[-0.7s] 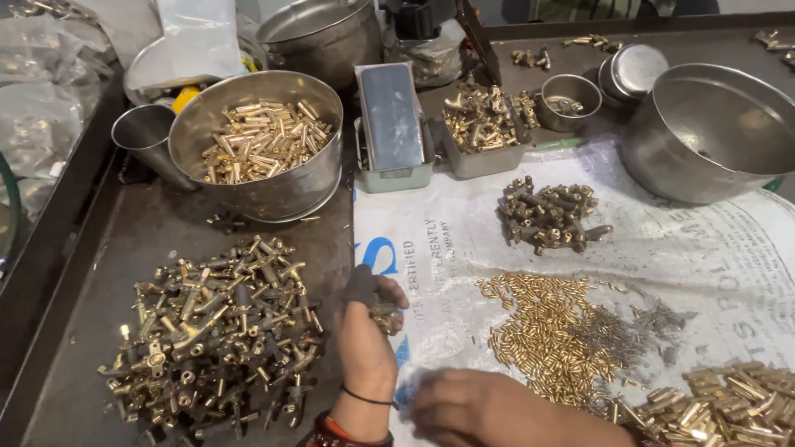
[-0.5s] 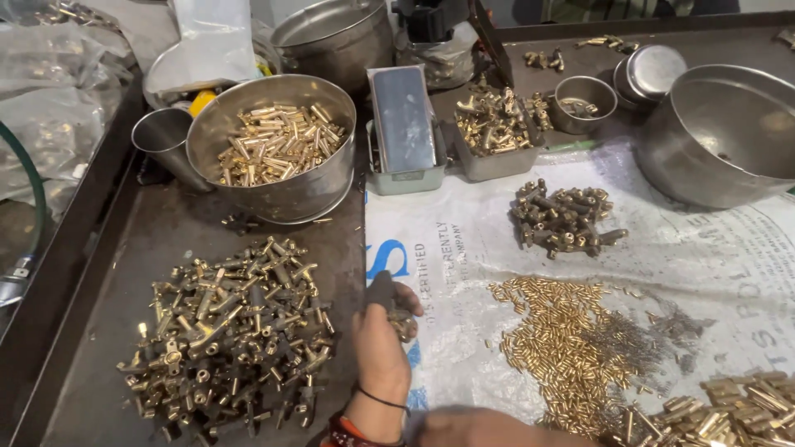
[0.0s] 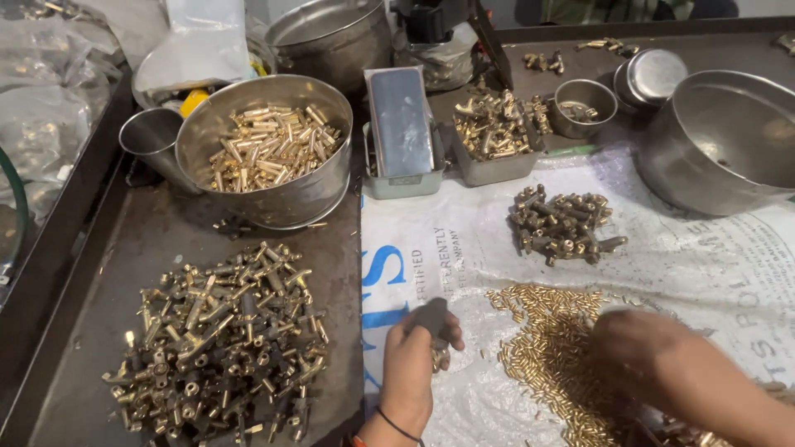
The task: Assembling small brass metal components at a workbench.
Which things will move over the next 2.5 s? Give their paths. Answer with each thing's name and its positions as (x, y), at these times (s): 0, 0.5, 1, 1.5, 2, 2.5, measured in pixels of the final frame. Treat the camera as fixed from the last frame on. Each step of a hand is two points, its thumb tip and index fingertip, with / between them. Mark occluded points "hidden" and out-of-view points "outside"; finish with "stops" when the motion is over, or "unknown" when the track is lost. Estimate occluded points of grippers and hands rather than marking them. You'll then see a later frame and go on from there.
handful of dark brass valve parts: (440, 355) (460, 359) (480, 362) (487, 366) (501, 377) (495, 378)
left hand: (433, 317)/(449, 324) (504, 377)/(507, 384) (502, 376)/(509, 359) (511, 385)/(507, 380) (507, 398)/(518, 364) (505, 399)/(511, 379)
right hand: (598, 373)/(581, 353) (594, 251)/(607, 240) (597, 346)/(591, 326) (585, 360)/(585, 341) (550, 384)/(542, 361) (543, 382)/(531, 363)

